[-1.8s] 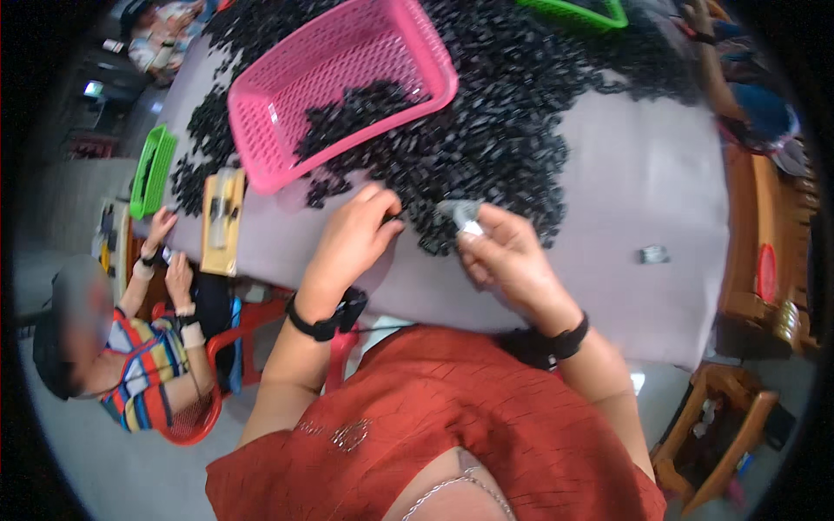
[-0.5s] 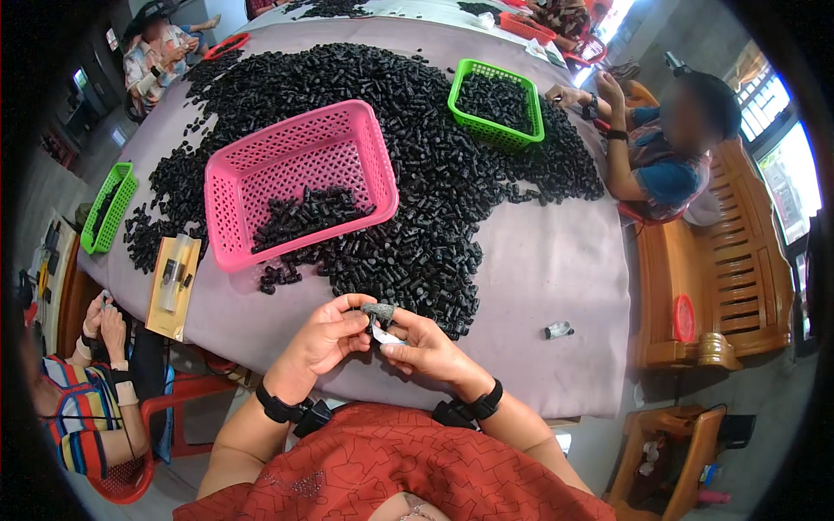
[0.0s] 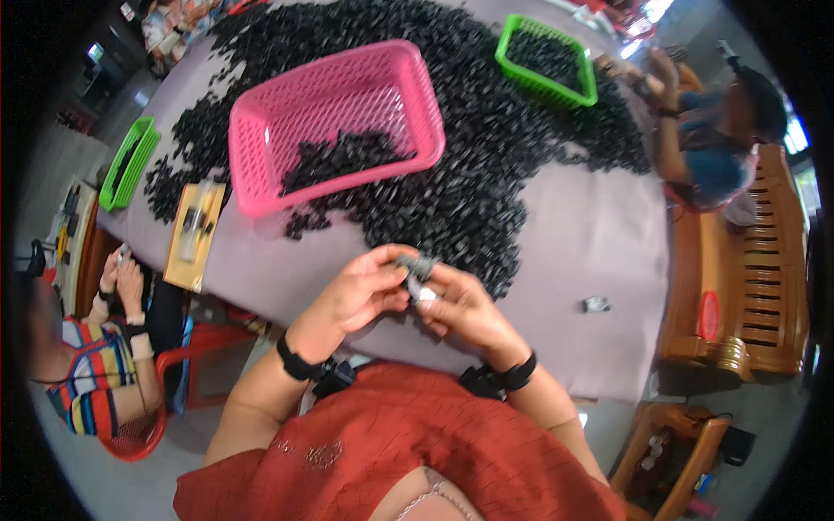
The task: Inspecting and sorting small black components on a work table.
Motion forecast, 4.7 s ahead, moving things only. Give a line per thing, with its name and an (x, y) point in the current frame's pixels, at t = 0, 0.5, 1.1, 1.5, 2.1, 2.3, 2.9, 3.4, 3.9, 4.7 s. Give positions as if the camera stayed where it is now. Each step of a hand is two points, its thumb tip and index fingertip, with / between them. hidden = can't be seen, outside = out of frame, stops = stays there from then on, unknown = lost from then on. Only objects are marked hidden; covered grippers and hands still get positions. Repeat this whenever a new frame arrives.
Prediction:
small trimming knife: (424, 294) (425, 299) (427, 296) (426, 296) (427, 297) (429, 291) (446, 267) stops
small black component: (407, 279) (412, 275) (408, 275) (407, 276) (408, 276) (406, 281) (386, 259) (383, 259) hidden hidden
left hand: (399, 269)/(412, 253) (399, 265)/(418, 250) (395, 265)/(415, 251) (394, 266)/(413, 252) (395, 268)/(418, 252) (397, 269)/(420, 253) (374, 250)/(390, 244) (369, 246)/(389, 240) (329, 176)/(333, 153) (366, 253)/(367, 238)
right hand: (420, 302)/(405, 267) (420, 306)/(407, 269) (422, 302)/(411, 284) (419, 302)/(407, 281) (421, 304)/(407, 279) (421, 300)/(406, 279) (438, 268)/(429, 262) (435, 270)/(427, 268) stops

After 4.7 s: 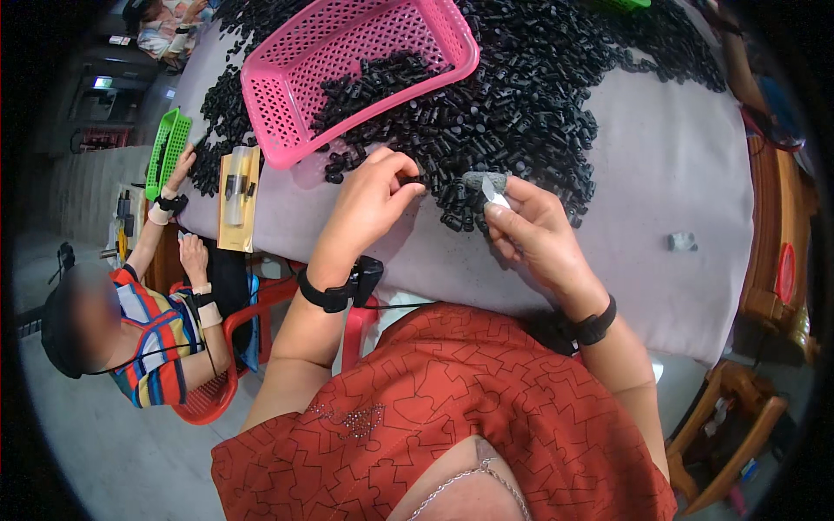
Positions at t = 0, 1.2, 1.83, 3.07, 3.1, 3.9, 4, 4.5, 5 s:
small trimming knife: (496, 199) (477, 226) (475, 229) (489, 213) (489, 212) (474, 232) (473, 232) (480, 222) (479, 222)
small black component: (414, 181) (461, 200) (461, 206) (442, 201) (442, 201) (459, 203) (461, 205) (457, 214) (457, 214)
left hand: (415, 187)/(414, 170) (441, 193)/(463, 196) (444, 198)/(464, 208) (427, 203)/(447, 185) (426, 203)/(447, 185) (441, 200)/(457, 184) stops
right hand: (488, 205)/(478, 201) (470, 240)/(455, 195) (471, 239)/(454, 208) (479, 221)/(462, 187) (478, 221)/(462, 188) (469, 244)/(454, 190) (469, 243)/(454, 192) (472, 236)/(457, 204) (472, 235)/(453, 200)

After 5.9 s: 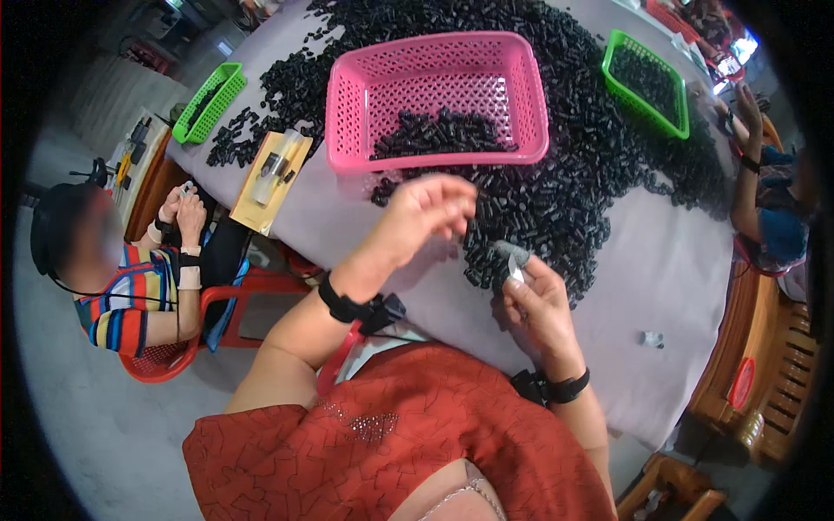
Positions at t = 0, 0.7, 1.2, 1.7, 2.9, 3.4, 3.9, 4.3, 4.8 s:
small trimming knife: (516, 274) (518, 270) (520, 280) (521, 304) (484, 303) (471, 295) (471, 286) (470, 292) (468, 293)
small black component: hidden hidden hidden (498, 256) (475, 255) (467, 271) (461, 265) (458, 272) (455, 273)
left hand: (461, 205)/(471, 194) (477, 274)/(483, 264) (479, 278)/(483, 268) (483, 275)/(483, 269) (460, 250)/(477, 242) (456, 258)/(470, 254) (450, 257)/(468, 245) stops
right hand: (508, 278)/(500, 249) (510, 275)/(502, 254) (512, 285)/(506, 268) (512, 311)/(508, 287) (474, 316)/(487, 258) (462, 304)/(464, 254) (463, 291)/(455, 261) (464, 299)/(456, 271) (462, 302)/(455, 278)

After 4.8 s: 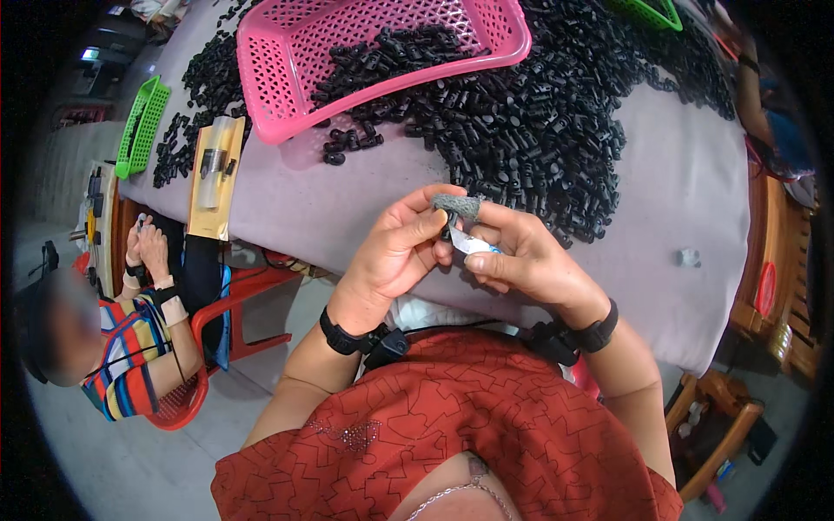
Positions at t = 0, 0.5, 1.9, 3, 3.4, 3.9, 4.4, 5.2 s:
small trimming knife: (473, 245) (477, 247) (487, 219) (477, 234) (489, 221) (495, 212) (488, 215) (478, 242)
small black component: (450, 221) (452, 223) (435, 206) (452, 224) (379, 121) hidden hidden hidden
small black component: hidden hidden hidden hidden hidden hidden (455, 142) (443, 201)
left hand: (437, 209)/(458, 189) (438, 212)/(459, 186) (419, 200)/(440, 181) (440, 213)/(457, 182) (357, 128)/(373, 97) (442, 146)/(451, 112) (452, 150)/(450, 138) (426, 193)/(440, 169)
right hand: (467, 259)/(451, 228) (470, 260)/(449, 226) (476, 230)/(456, 201) (469, 251)/(453, 226) (478, 232)/(459, 212) (484, 220)/(473, 216) (479, 225)/(472, 223) (472, 253)/(452, 197)

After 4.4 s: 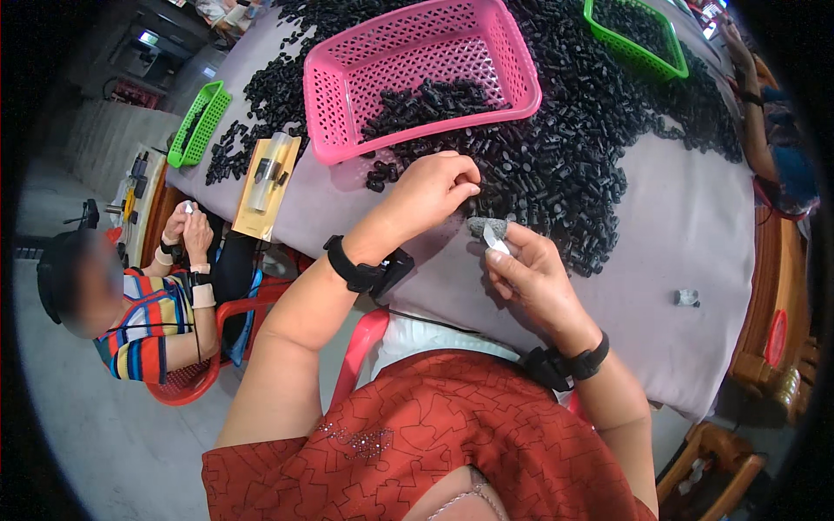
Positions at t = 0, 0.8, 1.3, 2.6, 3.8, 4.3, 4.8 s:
small trimming knife: (496, 245) (485, 266) (483, 269) (486, 266) (488, 261) (482, 267) (495, 251)
small black component: (477, 184) (461, 231) (467, 245) (464, 254) (455, 239) (465, 248) (412, 139)
left hand: (473, 191)/(473, 180) (446, 222)/(461, 205) (456, 238)/(475, 214) (451, 245)/(478, 224) (445, 231)/(464, 211) (454, 238)/(475, 220) (397, 146)/(412, 124)
right hand: (488, 252)/(483, 251) (479, 273)/(468, 227) (477, 278)/(464, 238) (478, 273)/(465, 250) (480, 268)/(468, 233) (476, 272)/(464, 245) (486, 254)/(475, 248)

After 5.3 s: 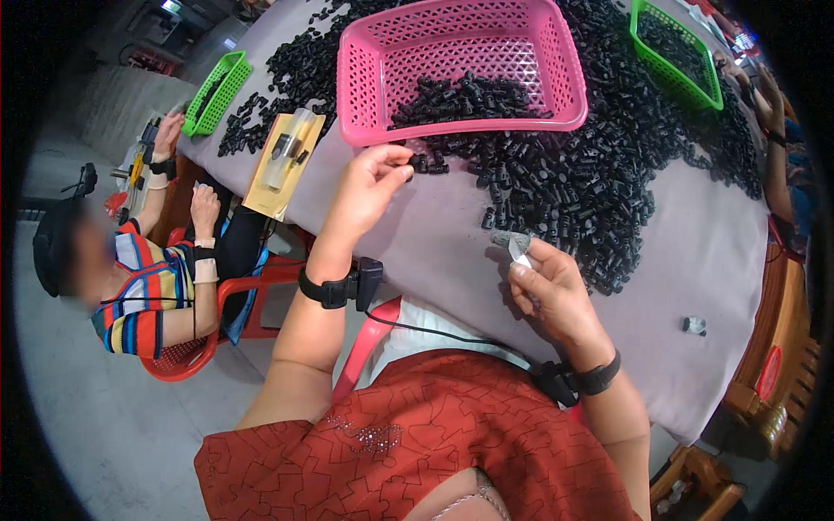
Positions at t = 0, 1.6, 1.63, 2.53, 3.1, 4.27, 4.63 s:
small trimming knife: (521, 259) (505, 280) (505, 280) (511, 271) (529, 252) (510, 272) (504, 279)
small black component: (416, 162) (493, 251) (494, 250) (491, 257) (473, 241) (490, 254) (488, 255)
left hand: (408, 168)/(409, 152) (480, 236)/(505, 227) (482, 236)/(504, 226) (482, 240)/(506, 230) (464, 223)/(481, 224) (479, 244)/(501, 230) (477, 245)/(499, 232)
right hand: (512, 265)/(498, 254) (498, 291)/(488, 240) (499, 291)/(489, 239) (503, 280)/(490, 242) (520, 255)/(512, 246) unknown

